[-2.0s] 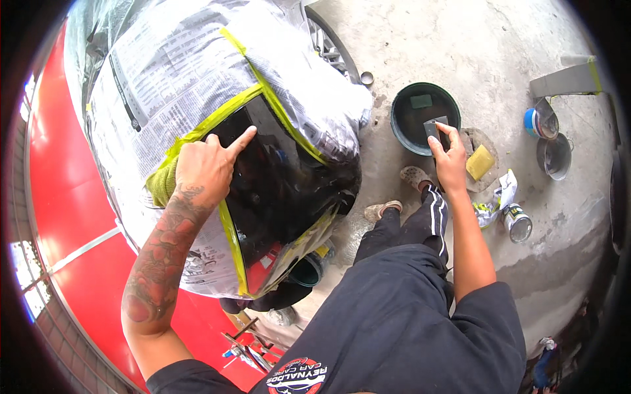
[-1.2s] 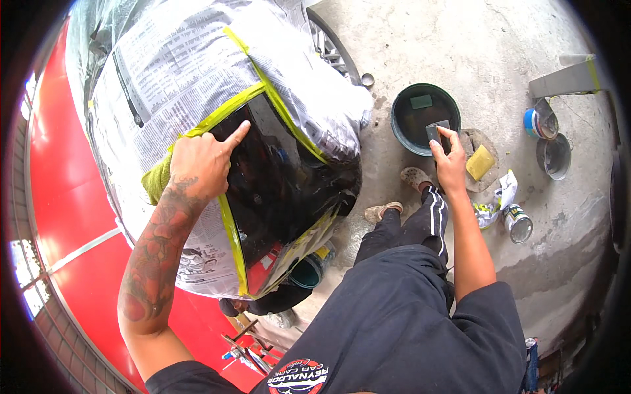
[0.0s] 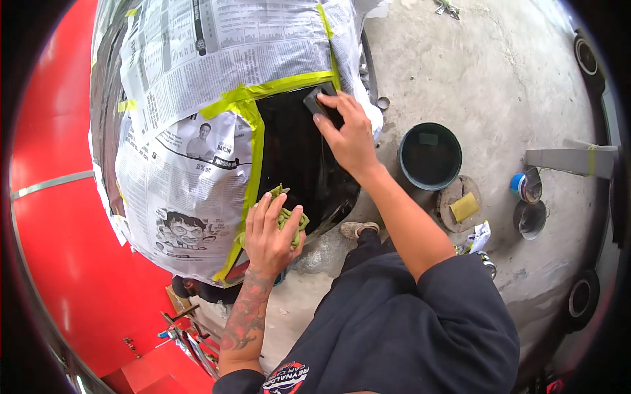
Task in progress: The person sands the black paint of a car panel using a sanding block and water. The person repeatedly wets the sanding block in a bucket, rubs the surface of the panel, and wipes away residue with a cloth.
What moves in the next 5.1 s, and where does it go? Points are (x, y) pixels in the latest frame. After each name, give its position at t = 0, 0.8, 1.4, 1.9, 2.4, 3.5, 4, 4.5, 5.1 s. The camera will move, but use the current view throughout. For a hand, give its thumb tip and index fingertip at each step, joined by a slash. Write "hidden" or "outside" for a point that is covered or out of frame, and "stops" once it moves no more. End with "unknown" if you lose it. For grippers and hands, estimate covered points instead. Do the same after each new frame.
grey sandpaper sanding pad: (319, 99) (325, 102) (320, 98) (361, 118) (452, 226) hidden (483, 255) (451, 176) (449, 142)
yellow-green cloth: (286, 217) (287, 215) (277, 212) (268, 209) (303, 141) (265, 280) (330, 299) (338, 273) (310, 243)
right hand: (318, 119)/(322, 100) (325, 116)/(326, 96) (318, 111)/(327, 92) (350, 120)/(357, 103) (445, 209)/(449, 205) (488, 280)/(494, 274) (490, 238)/(493, 236) (460, 168)/(459, 167) (447, 140)/(450, 136)

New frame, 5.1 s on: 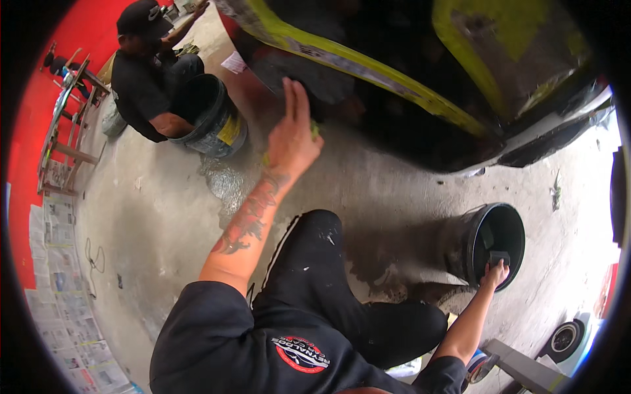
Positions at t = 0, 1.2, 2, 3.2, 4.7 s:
grey sandpaper sanding pad: (499, 259) (481, 247) (414, 239) hidden (491, 269)
yellow-green cloth: (308, 133) hidden (409, 212) hidden (481, 262)
right hand: (503, 255)/(504, 256) (475, 254)/(481, 254) (425, 225)/(421, 214) (452, 253)/(454, 250) (483, 267)/(500, 255)

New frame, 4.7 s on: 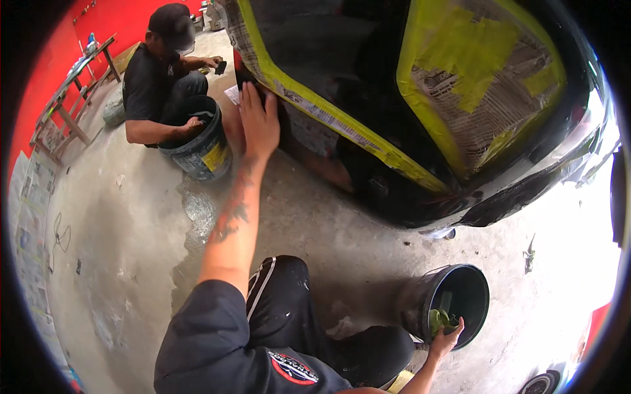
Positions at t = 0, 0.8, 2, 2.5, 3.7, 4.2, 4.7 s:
grey sandpaper sanding pad: (451, 328) (452, 328) (476, 333) (449, 295) (389, 268) (381, 267) (350, 249)
yellow-green cloth: (441, 321) (443, 324) (458, 325) (421, 290) (371, 296) (362, 297) (327, 281)
small black rubber block: hidden hidden hidden hidden hidden (410, 272) (352, 237)
left hand: (271, 93)/(247, 80) (294, 127)/(261, 118) (311, 155)/(284, 124) (389, 267)/(391, 246) (388, 259)/(387, 267) (379, 263)/(368, 277) (346, 257)/(354, 234)
right hand: (442, 325)/(462, 315) (445, 327)/(462, 315) (468, 325)/(466, 323) (433, 293)/(445, 281) (422, 291)/(427, 279) (400, 287)/(418, 264) (336, 264)/(358, 240)

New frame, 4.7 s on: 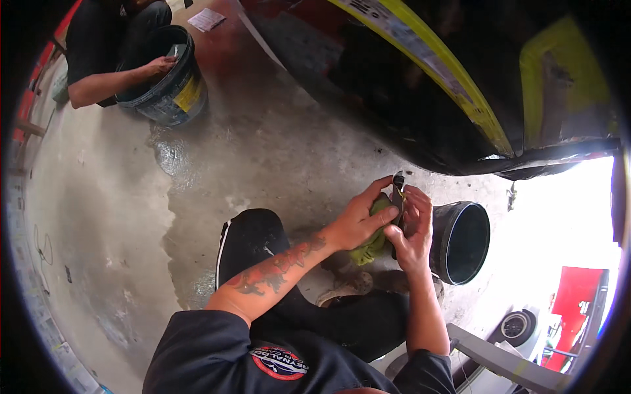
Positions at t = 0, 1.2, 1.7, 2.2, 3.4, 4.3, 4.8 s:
grey sandpaper sanding pad: (397, 197) (345, 87) (343, 85) (331, 84) (337, 91) (324, 76) (288, 50)
yellow-green cloth: (372, 234) (246, 134) (246, 124) (245, 123) (247, 123) (253, 127) (246, 126)
left hand: (395, 208)/(393, 177) (219, 128)/(230, 117) (215, 120)/(234, 104) (216, 119)/(234, 103) (219, 119)/(236, 105) (229, 120)/(244, 109) (230, 120)/(237, 113)
right hand: (389, 218)/(405, 187) (369, 87)/(324, 62) (364, 85)/(322, 66) (359, 85)/(319, 68) (364, 89)/(329, 68) (358, 84)/(318, 63) (315, 54)/(278, 39)

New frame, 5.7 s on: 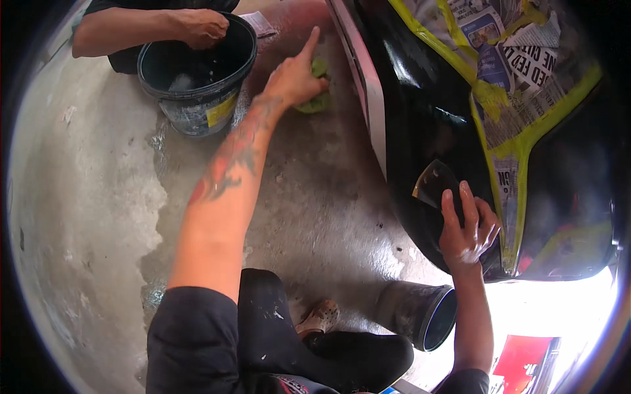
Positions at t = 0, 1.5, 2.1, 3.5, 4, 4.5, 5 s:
grey sandpaper sanding pad: (436, 185) (439, 186) (441, 186) (426, 190) (413, 208) (413, 180) (413, 114)
yellow-green cloth: (314, 91) (327, 105) (332, 149) (339, 248) (329, 238) stops
left hand: (322, 82)/(313, 28) (331, 105)/(361, 50) (337, 153)/(375, 113) (343, 245)/(352, 216) (334, 236)/(339, 207) stops
right hand: (454, 205)/(444, 190) (458, 206)/(446, 191) (458, 205)/(447, 190) (448, 210)/(432, 183) (428, 208)/(413, 190) (430, 192)/(414, 166) (435, 169)/(418, 138)

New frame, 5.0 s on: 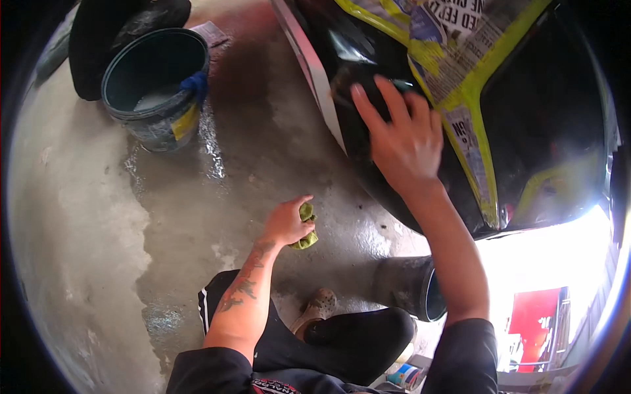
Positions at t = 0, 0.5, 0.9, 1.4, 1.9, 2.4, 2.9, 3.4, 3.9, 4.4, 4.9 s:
grey sandpaper sanding pad: (357, 87) (345, 73) (344, 77) (364, 118) (407, 153) (408, 170) (374, 158) (347, 112) (335, 124) (367, 131) (385, 154)
left hand: (310, 222)/(311, 194) (313, 221)/(313, 195) (316, 225)/(316, 198) (318, 226)/(320, 198) (316, 226)/(316, 200) (318, 225)/(319, 197) (316, 227)/(320, 200) (314, 228)/(318, 202) (317, 230)/(321, 203) (319, 228)/(323, 200) (318, 224)/(319, 196)
right hand: (390, 135)/(365, 109) (379, 119)/(355, 90) (383, 123)/(354, 95) (405, 157)/(393, 127) (422, 171)/(416, 144) (428, 182)/(412, 157) (399, 174)/(387, 152) (382, 146)/(365, 121) (377, 154)/(354, 132) (398, 154)/(381, 124) (408, 166)/(390, 144)

